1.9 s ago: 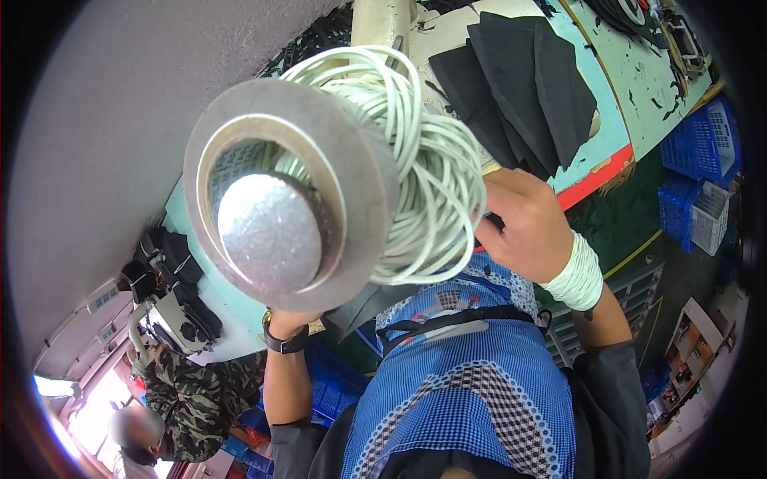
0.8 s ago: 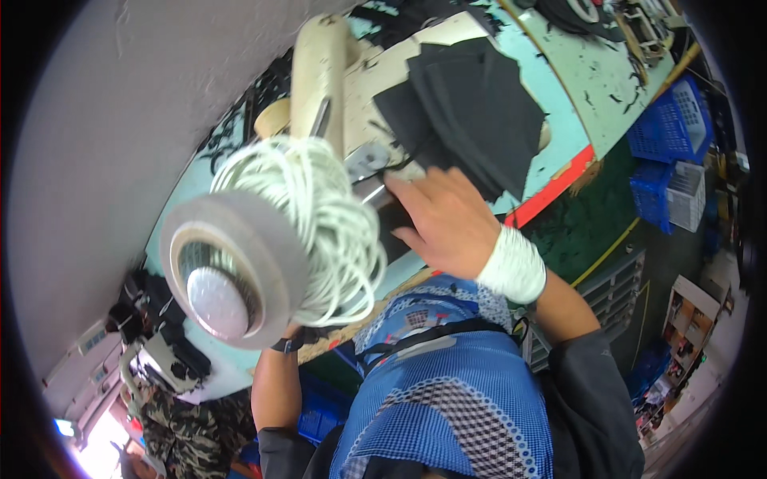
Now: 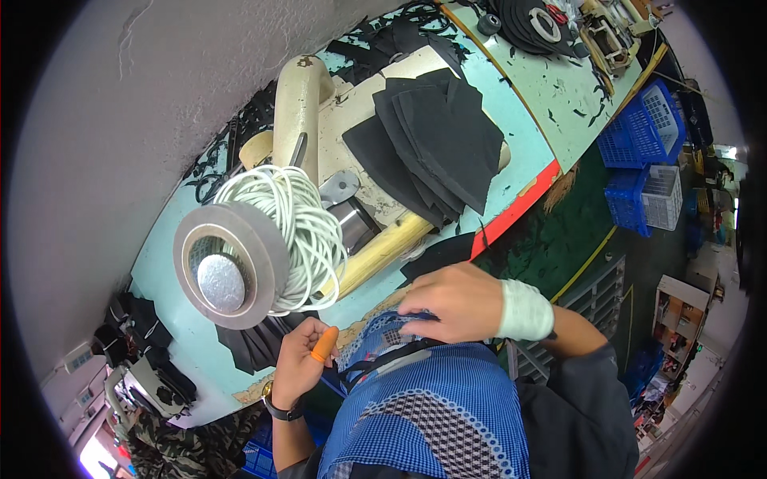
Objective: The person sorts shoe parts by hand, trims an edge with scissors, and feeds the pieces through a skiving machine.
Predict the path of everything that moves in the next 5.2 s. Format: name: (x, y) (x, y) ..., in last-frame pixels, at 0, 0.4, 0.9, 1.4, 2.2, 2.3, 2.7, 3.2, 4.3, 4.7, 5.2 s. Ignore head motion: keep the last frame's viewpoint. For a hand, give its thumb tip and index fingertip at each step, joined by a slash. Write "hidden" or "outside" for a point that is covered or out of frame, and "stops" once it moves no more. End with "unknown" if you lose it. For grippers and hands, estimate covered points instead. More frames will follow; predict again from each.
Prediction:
black-handled scissors: hidden hidden hidden hidden (498, 50) (539, 94) (559, 149) (570, 151) (557, 159) (499, 92) (503, 94)
stack of black shoe pieces: (425, 144) (425, 144) (425, 144) (425, 144) (425, 144) (425, 144) (425, 144) (425, 144) (425, 144) (425, 144) (399, 159)
black leather shoe piece: hidden (458, 135) (457, 334) (430, 152) (432, 113) (454, 101) (480, 112) (476, 121) (478, 128) (446, 171) (420, 151)
left hand: (335, 332)/(332, 340) (355, 336)/(350, 339) (423, 338)/(468, 307) (462, 153)/(446, 143) (457, 106)/(447, 101) (477, 93)/(469, 85) (504, 108)/(499, 95) (493, 114)/(487, 102) (499, 123)/(491, 110) (469, 172)/(458, 175) (370, 170)/(329, 165)
right hand: (410, 308)/(410, 295) (465, 209)/(465, 166) (514, 327)/(509, 329) (436, 29)/(427, 19) (484, 55)/(496, 50) (534, 101)/(523, 116) (587, 178)/(545, 194) (594, 166)/(552, 198) (561, 170)/(554, 209) (498, 104)/(509, 94) (459, 169)/(456, 113)

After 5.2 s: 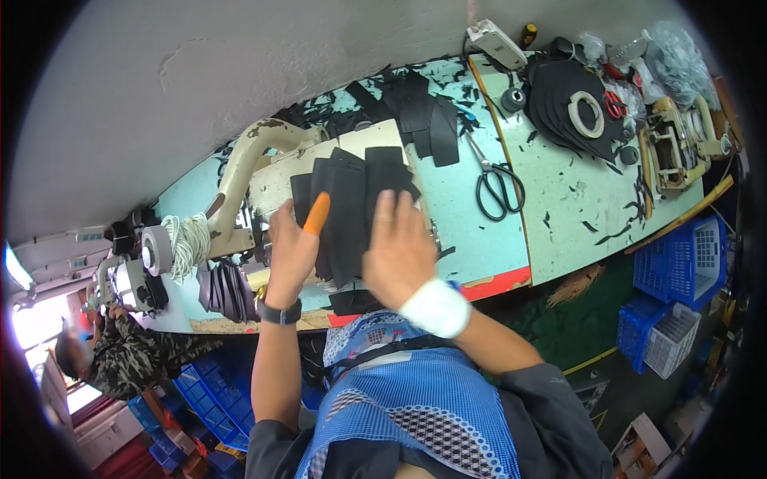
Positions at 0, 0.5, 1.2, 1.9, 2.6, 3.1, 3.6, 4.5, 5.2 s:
stack of black shoe pieces: (360, 210) (370, 215) (348, 295) (294, 347) (394, 384) (473, 416) (488, 405) (274, 343) (221, 349)
left hand: (311, 213)/(288, 197) (390, 191)/(367, 178) (377, 304)/(348, 257) (287, 331)/(283, 305) (386, 373)/(394, 362) (453, 292)/(456, 270) (408, 383)/(419, 351) (288, 371)/(291, 336) (218, 361)/(235, 308)
right hand: (380, 242)/(395, 193) (372, 228)/(391, 197) (356, 344)/(377, 289) (308, 362)/(308, 331) (421, 380)/(414, 360) (481, 420)/(493, 396) (483, 399)/(493, 385) (335, 380)/(332, 342) (255, 357)/(261, 336)

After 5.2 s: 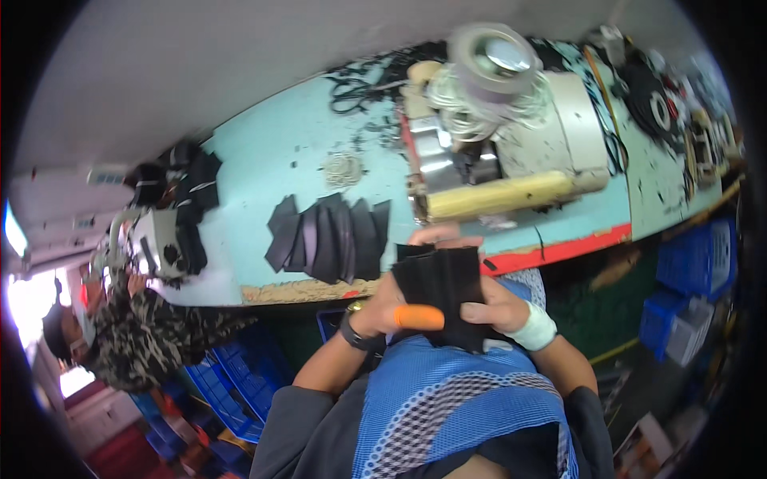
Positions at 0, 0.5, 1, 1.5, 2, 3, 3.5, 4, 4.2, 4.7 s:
stack of black shoe pieces: (441, 293) (440, 273) (472, 239) (460, 256) (478, 253) (490, 268) (513, 267) (537, 265) stops
left hand: (438, 314)/(453, 229) (440, 262)/(464, 225) (449, 215)/(452, 203) (404, 195)/(410, 198) (426, 209)/(426, 201) (419, 227)/(426, 200) (415, 219)/(428, 202) (406, 217)/(421, 199) (413, 216)/(425, 198) (412, 209)/(426, 196)
right hand: (461, 306)/(432, 285) (455, 281)/(417, 285) (505, 241)/(498, 224) (510, 229)/(494, 228) (536, 225)/(519, 224) (537, 226)/(523, 216) (534, 231)/(521, 215) (534, 227)/(520, 210) (537, 225)/(523, 207) (540, 225)/(526, 210)

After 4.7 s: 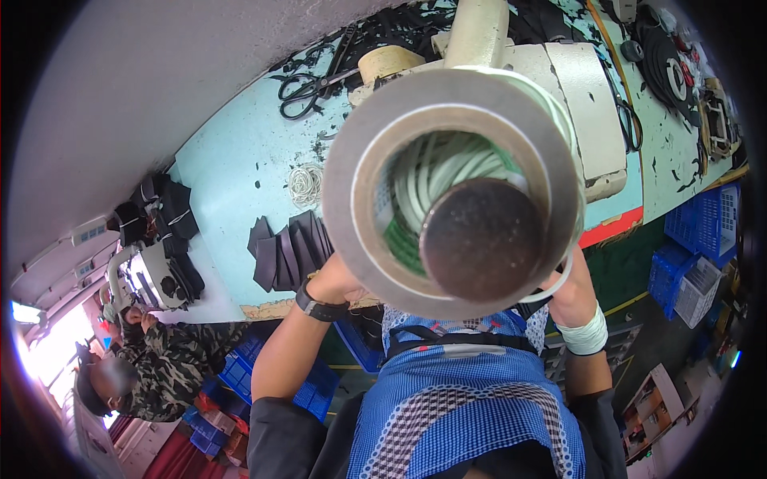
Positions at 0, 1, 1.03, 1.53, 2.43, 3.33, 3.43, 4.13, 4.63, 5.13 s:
stack of black shoe pieces: (530, 307) (525, 298) (527, 299) (550, 288) (529, 294) (574, 246) (576, 268) (446, 365) (448, 349) (454, 317)
left hand: (377, 246)/(394, 216) (397, 267)/(395, 208) (399, 267)/(397, 210) (392, 270)/(386, 205) (391, 276)/(392, 220) (443, 255)/(461, 244) (484, 311)/(503, 278) (424, 384)/(449, 338) (426, 359)/(442, 326) (423, 330)/(426, 314)
right hand: (527, 267)/(513, 237) (530, 265)/(530, 221) unknown

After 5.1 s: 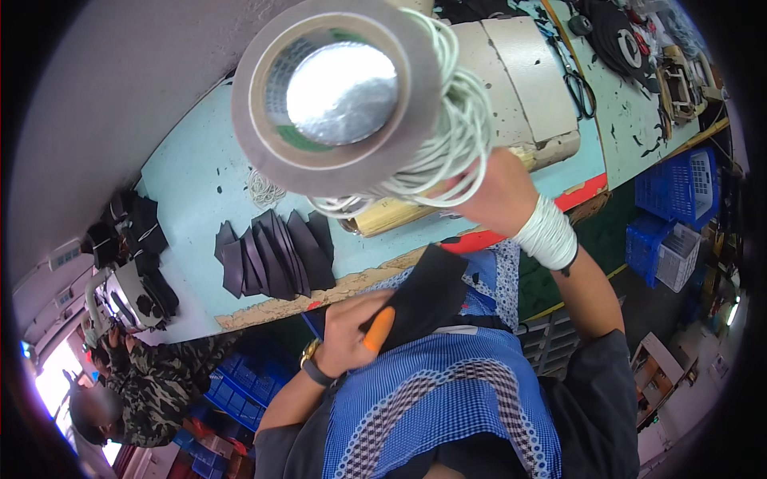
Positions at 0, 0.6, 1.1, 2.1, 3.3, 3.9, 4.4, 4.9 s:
stack of black shoe pieces: (419, 297) (319, 274) (392, 286) (363, 287) hidden hidden hidden hidden
curved black shoe piece: hidden hidden (507, 90) (526, 83) (526, 83) (526, 83) (526, 83) hidden
left hand: (390, 313)/(391, 296) (302, 225)/(306, 211) (352, 264)/(352, 260) (351, 259)/(340, 260) (321, 230)/(313, 219) (333, 228)/(326, 216) (340, 233)/(332, 221) (339, 232)/(330, 219)
right hand: (435, 183)/(454, 174) (475, 195)/(468, 170) (517, 165)/(528, 149) (473, 249)/(475, 230) (502, 191)/(498, 179) (507, 203)/(499, 189) (509, 141)/(508, 128) (523, 147)/(528, 127)

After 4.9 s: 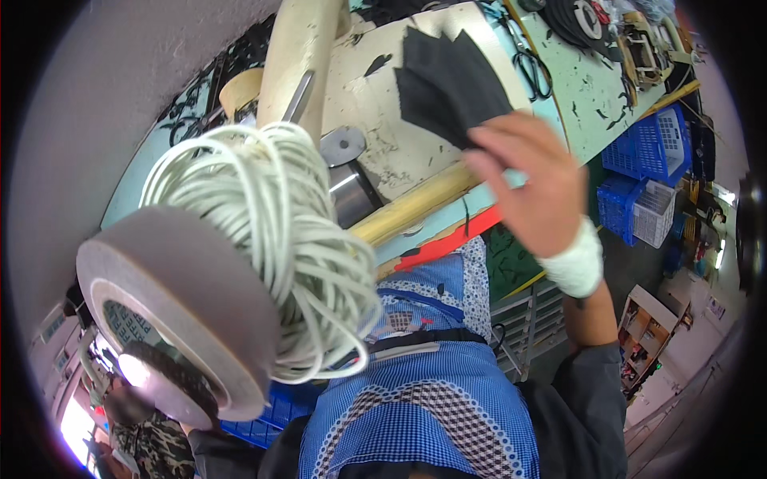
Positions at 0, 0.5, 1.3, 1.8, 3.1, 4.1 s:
stack of black shoe pieces: hidden hidden (407, 321) (384, 338) (304, 326) hidden
curved black shoe piece: (477, 86) (499, 89) hidden hidden hidden hidden
left hand: (304, 261)/(293, 249) (303, 263)/(293, 249) (371, 334)/(360, 310) (364, 354)/(367, 325) (262, 254)/(266, 227) (256, 256)/(262, 235)
right hand: (489, 163)/(494, 142) (524, 145)/(525, 137) (407, 280)/(393, 280) (452, 159)/(503, 113) (400, 217)/(387, 171) (449, 210)/(444, 196)

